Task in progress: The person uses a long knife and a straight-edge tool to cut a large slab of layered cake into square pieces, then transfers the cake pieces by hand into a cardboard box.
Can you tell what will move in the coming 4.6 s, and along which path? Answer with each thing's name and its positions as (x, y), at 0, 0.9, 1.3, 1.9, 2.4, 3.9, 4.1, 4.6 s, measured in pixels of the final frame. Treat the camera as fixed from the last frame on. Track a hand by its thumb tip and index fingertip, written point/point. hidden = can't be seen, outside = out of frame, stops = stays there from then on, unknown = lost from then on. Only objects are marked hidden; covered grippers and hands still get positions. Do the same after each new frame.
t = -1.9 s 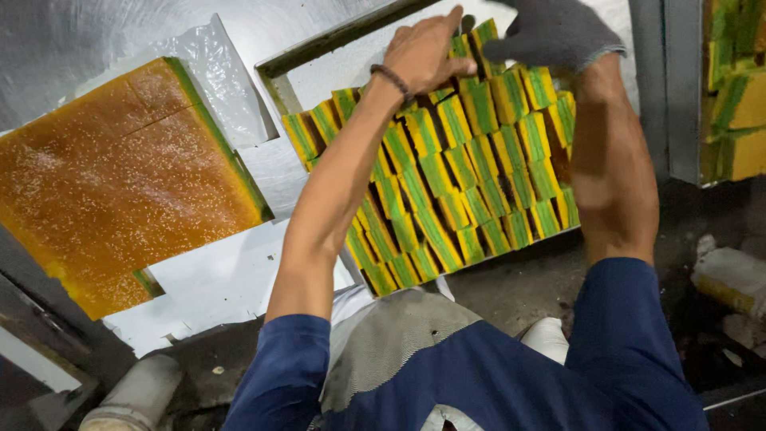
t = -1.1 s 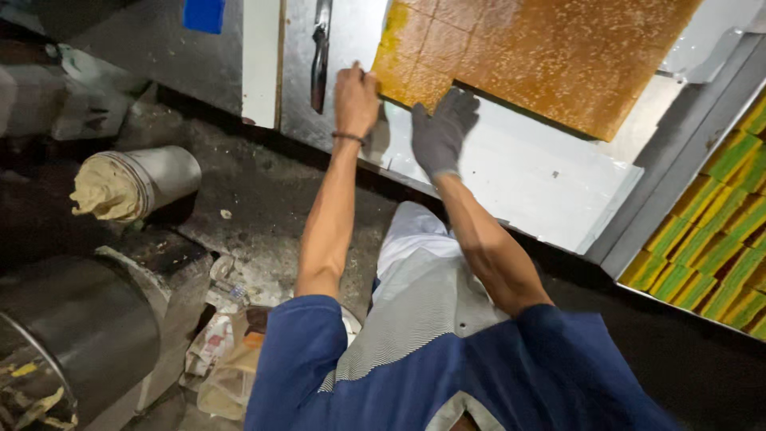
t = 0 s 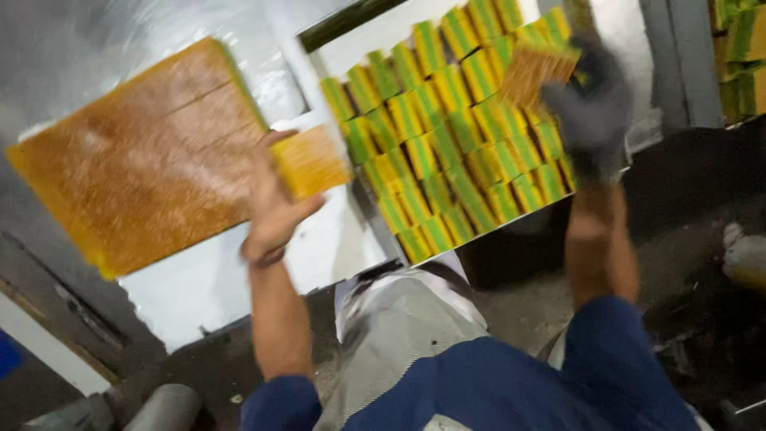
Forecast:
layered cake piece: (310, 163) (445, 6) hidden hidden hidden hidden hidden (435, 23)
layered cake piece: (536, 78) outside hidden hidden hidden hidden hidden (459, 11)
layered cake piece: (232, 188) (232, 188) (232, 188) (232, 188) (249, 182) (274, 168) stops
layered cake piece: (149, 197) (149, 197) (149, 197) (149, 197) (149, 197) (289, 164) (409, 147) (541, 8)
left hand: (326, 198)/(290, 134) (454, 37)/outside (426, 95)/(405, 53) (260, 305)/(227, 294) (245, 236)/(225, 224) (264, 191)/(255, 163) (363, 168)/(380, 138) (408, 143)/(397, 120)
right hand: (549, 86)/(566, 41) outside (508, 48)/(513, 13) (304, 152)/(322, 134) (299, 150)/(308, 135) (312, 218)/(273, 194) (415, 167)/(415, 116) (543, 17)/outside

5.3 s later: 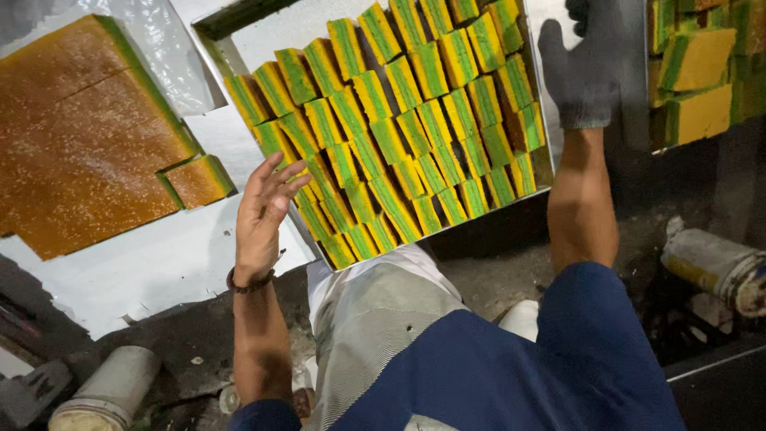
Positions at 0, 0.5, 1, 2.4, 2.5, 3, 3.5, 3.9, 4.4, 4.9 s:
layered cake piece: (197, 182) (197, 182) (232, 141) (262, 38) (262, 37) (259, 20) stops
layered cake piece: (147, 200) (147, 200) (147, 200) (147, 200) (147, 200) (147, 200) (219, 131) (196, 187) (276, 147) (273, 54)
left hand: (284, 198)/(280, 155) (211, 220)/(197, 198) (229, 213)/(225, 189) (163, 291)/(189, 257) (161, 296)/(186, 263) (158, 240)/(171, 215) (180, 179)/(170, 162) (245, 145)/(247, 113) (268, 187)/(293, 155) (186, 268)/(203, 239)
right hand: (555, 23)/outside (298, 165)/(289, 133) (255, 134)/(274, 92) (304, 38)/(303, 2) (301, 40)/(299, 2) (331, 64)/(325, 33) (274, 105)/(291, 66) (277, 182)/(263, 127) (377, 108)/(377, 62) (335, 33)/(324, 2)

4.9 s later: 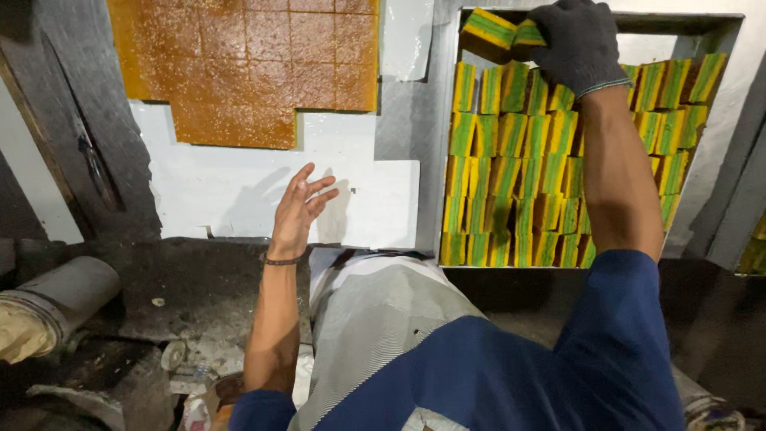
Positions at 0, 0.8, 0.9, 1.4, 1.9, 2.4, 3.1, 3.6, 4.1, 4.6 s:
layered cake piece: (535, 34) (607, 91) stops
layered cake piece: (275, 127) (375, 94) (378, 105) (429, 144) (708, 26) (664, 94) stops
layered cake piece: (235, 126) (235, 126) (235, 126) (235, 126) (235, 126) (235, 126) (262, 101) (525, 219) (728, 91) (707, 107)
left hand: (301, 182)/(312, 167) (309, 103)/(292, 85) (333, 114)/(321, 94) (408, 113)/(447, 121) (361, 142)/(374, 130) (276, 137)/(278, 124) (308, 89)/(292, 73) (456, 156)/(474, 169) (333, 168)/(340, 156) (261, 175)/(206, 157)
right hand: (529, 50)/(539, 23) (390, 98)/(425, 77) (400, 109)/(440, 81) (451, 165)/(449, 134) (668, 60)/(681, 37) (648, 45)/(664, 23) (357, 94)/(390, 65) (491, 207)/(496, 180) (678, 104)/(683, 85) (677, 101)/(708, 80)

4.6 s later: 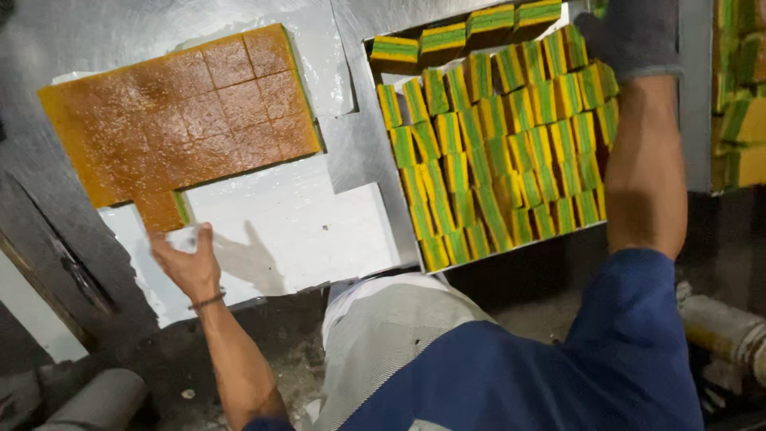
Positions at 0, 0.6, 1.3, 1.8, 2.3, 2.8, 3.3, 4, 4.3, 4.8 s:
layered cake piece: (162, 211) (103, 275) (483, 179) (594, 8) (625, 23) stops
layered cake piece: (296, 135) (296, 135) (296, 135) (296, 135) (296, 135) (367, 95) (386, 91) (442, 62) (461, 50) (461, 50)
layered cake piece: (256, 146) (256, 146) (256, 146) (256, 146) (256, 146) (256, 146) (256, 146) (256, 146) (256, 146) (325, 113)
left hand: (212, 224)/(152, 224) (246, 171)/(160, 150) (322, 222)/(302, 156) (313, 221)/(278, 183) (301, 230)/(267, 193) (253, 259)/(227, 225) (247, 259)/(226, 229) (254, 261)/(231, 229) (250, 266)/(227, 236) (231, 266)/(213, 238)
right hand: (583, 21)/outside (553, 215)/(569, 200) (491, 165)/(476, 126) (589, 12)/(593, 4) (655, 16)/outside (384, 78)/(410, 59) (420, 67)/(451, 34) (476, 40)/(516, 11) (347, 85)/(367, 64) (360, 86)/(391, 41)

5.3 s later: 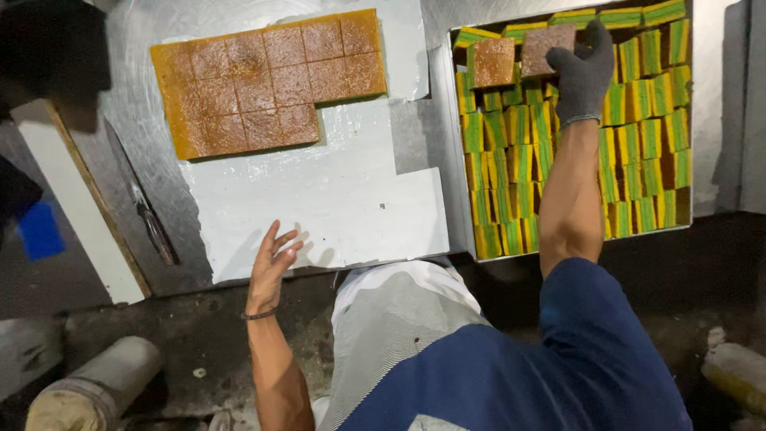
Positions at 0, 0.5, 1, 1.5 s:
layered cake piece: (299, 125) (299, 125) (312, 100) (641, 53)
left hand: (293, 251)/(276, 223) (288, 250)/(273, 223) (257, 265)/(240, 242) (296, 237)/(280, 212)
right hand: (555, 53)/(595, 20) (494, 74)/(508, 52) (330, 98)/(359, 71) (644, 53)/(691, 30)

